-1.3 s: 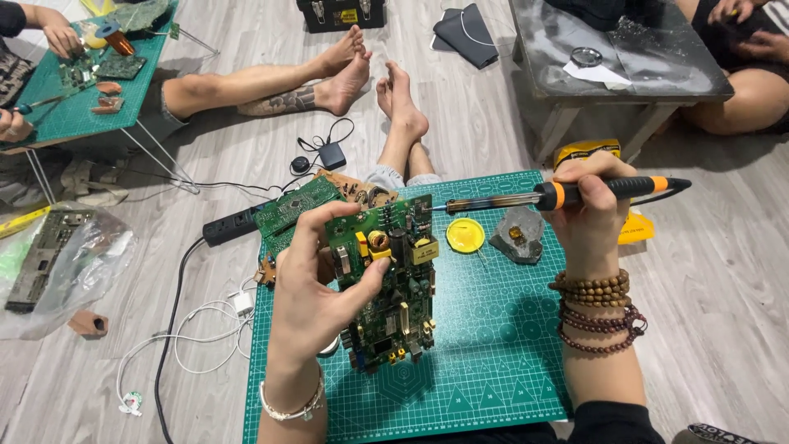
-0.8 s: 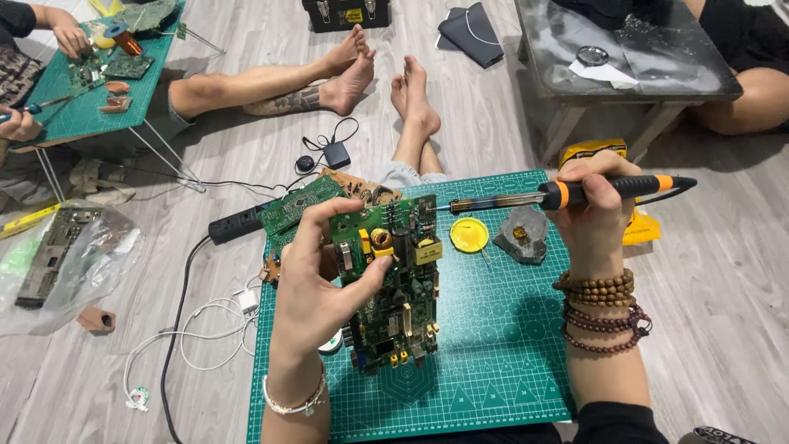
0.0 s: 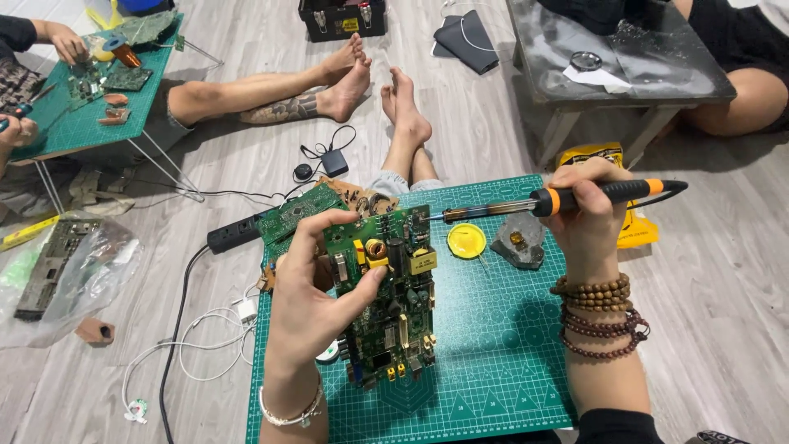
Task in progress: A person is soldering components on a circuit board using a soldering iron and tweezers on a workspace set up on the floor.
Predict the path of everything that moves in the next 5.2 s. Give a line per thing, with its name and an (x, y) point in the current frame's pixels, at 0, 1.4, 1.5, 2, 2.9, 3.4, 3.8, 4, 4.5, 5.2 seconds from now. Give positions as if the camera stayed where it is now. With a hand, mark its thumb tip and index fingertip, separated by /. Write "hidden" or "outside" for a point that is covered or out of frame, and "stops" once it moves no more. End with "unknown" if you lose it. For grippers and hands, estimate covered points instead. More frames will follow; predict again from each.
green circuit board with yellow transformer: (385, 295) (424, 384) (428, 382) (435, 383) (435, 385) (432, 389) (436, 389) (438, 390) (439, 397) (438, 413)
black and orange soldering iron: (557, 200) (597, 292) (594, 290) (610, 282) (609, 277) (605, 281) (613, 283) (612, 283) (611, 289) (561, 355)
left hand: (382, 277)/(355, 218) (420, 340)/(400, 308) (422, 337)/(401, 307) (425, 338)/(404, 315) (425, 340)/(404, 319) (421, 344)/(400, 317) (423, 345)/(403, 317) (426, 344)/(405, 321) (425, 349)/(403, 328) (433, 374)/(410, 350)
right hand: (577, 187)/(565, 185) (612, 282)/(597, 279) (608, 279)/(596, 278) (624, 268)/(615, 274) (621, 263)/(613, 271) (616, 273)/(612, 280) (623, 274)/(620, 279) (627, 271)/(623, 283) (624, 278)/(624, 291) (574, 338)/(562, 346)

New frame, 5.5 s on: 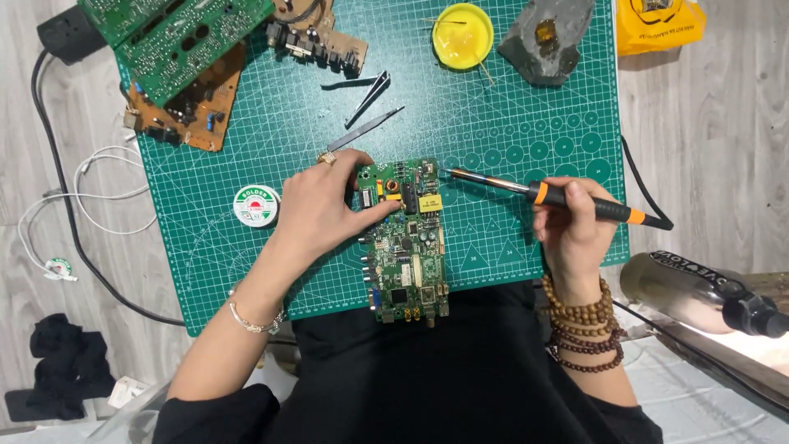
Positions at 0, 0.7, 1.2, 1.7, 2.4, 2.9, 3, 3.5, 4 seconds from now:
black and orange soldering iron: (552, 196) (548, 198) (546, 199) (544, 202) (540, 204) stops
left hand: (396, 204)/(366, 162) (399, 207)/(371, 167) (402, 206)/(373, 170) (400, 208)/(383, 173) stops
right hand: (575, 182)/(552, 181) (565, 180)/(548, 186) (562, 181)/(549, 189) (560, 185)/(555, 201) stops

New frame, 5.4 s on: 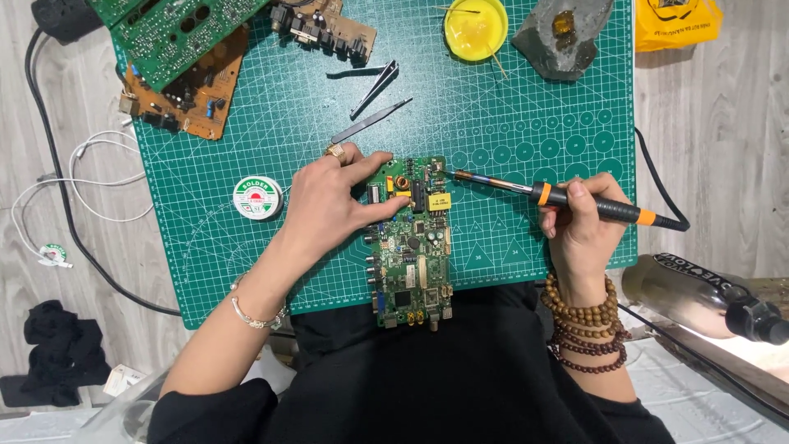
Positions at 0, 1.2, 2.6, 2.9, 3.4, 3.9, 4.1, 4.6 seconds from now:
green circuit board with yellow transformer: (409, 242) (411, 240) (412, 230) (412, 219) (401, 205) stops
black and orange soldering iron: (558, 196) (558, 197) (564, 190) (586, 169) (611, 154) stops
left hand: (406, 200)/(387, 161) (407, 199)/(388, 160) (408, 189)/(385, 149) (401, 161)/(381, 117) (473, 55)/(492, 30) (482, 25)/(472, 26) (461, 5)/outside outside
right hand: (578, 179)/(573, 200) (578, 177)/(572, 196) (592, 171)/(576, 189) (624, 158)/(604, 161) (657, 149)/(628, 146) (645, 152)/(621, 149) (651, 153)/(626, 151) (641, 154)/(619, 155)

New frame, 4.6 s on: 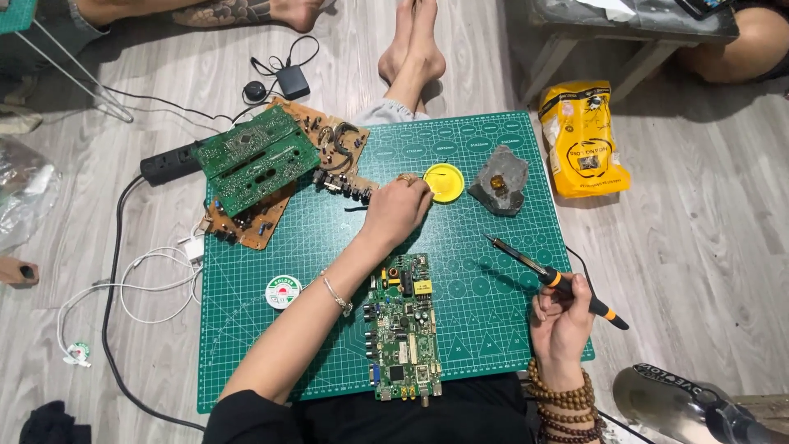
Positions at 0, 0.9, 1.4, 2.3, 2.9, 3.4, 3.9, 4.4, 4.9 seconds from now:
black and orange soldering iron: (555, 279) (536, 273) (532, 272) (524, 274) stops
left hand: (428, 193)/(421, 191) (399, 233)/(399, 235) (399, 228)/(399, 235) (409, 227)/(408, 232) stops
right hand: (578, 277)/(563, 279) (559, 264)/(544, 270) (553, 260)/(538, 268) (544, 260)/(531, 269) (532, 264)/(524, 271) stops

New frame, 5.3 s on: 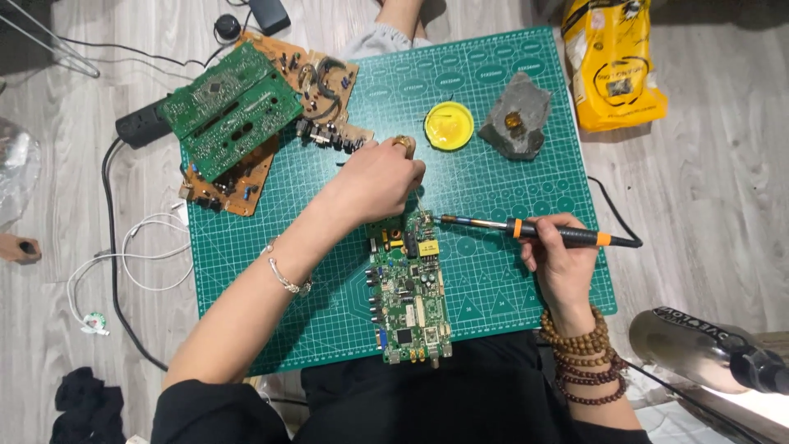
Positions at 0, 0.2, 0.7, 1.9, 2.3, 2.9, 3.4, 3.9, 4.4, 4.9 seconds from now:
thin wooden toothpick: (419, 205) (421, 200) (420, 202) (412, 199) (404, 209) (409, 209) (411, 203) (411, 201) (410, 205) (414, 209)
left hand: (416, 177)/(410, 184) (416, 177)/(412, 182) (417, 172)/(413, 182) (388, 167)/(394, 165) (384, 188)/(386, 192) (393, 201)/(399, 201) (388, 196)/(400, 196) (384, 198)/(395, 197) (386, 201)/(395, 199) (391, 204)/(398, 202)

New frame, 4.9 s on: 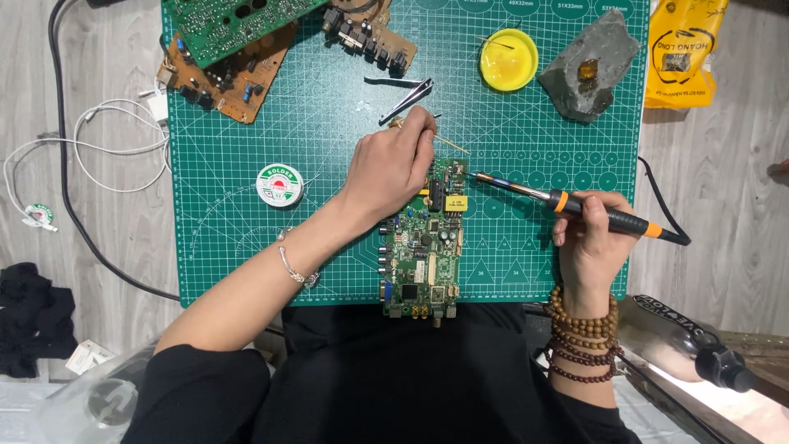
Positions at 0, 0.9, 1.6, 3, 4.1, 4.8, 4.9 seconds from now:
black and orange soldering iron: (573, 205) (571, 203) (571, 205) (594, 196) (594, 190) (602, 192) (599, 195)
thin wooden toothpick: (451, 144) (456, 161) (459, 161) (490, 54) (489, 27) (485, 69) (472, 103)
left hand: (424, 132)/(432, 130) (435, 143)/(444, 145) (437, 143)/(443, 145) (472, 44)/(469, 38) (468, 28)/(470, 26) (465, 59)/(469, 59) (453, 83)/(456, 87)
right hand: (594, 194)/(579, 198) (588, 195)/(576, 197) (588, 195)/(576, 197) (624, 193)/(608, 191) (622, 185)/(601, 183) (635, 186)/(613, 184) (634, 188)/(613, 186)

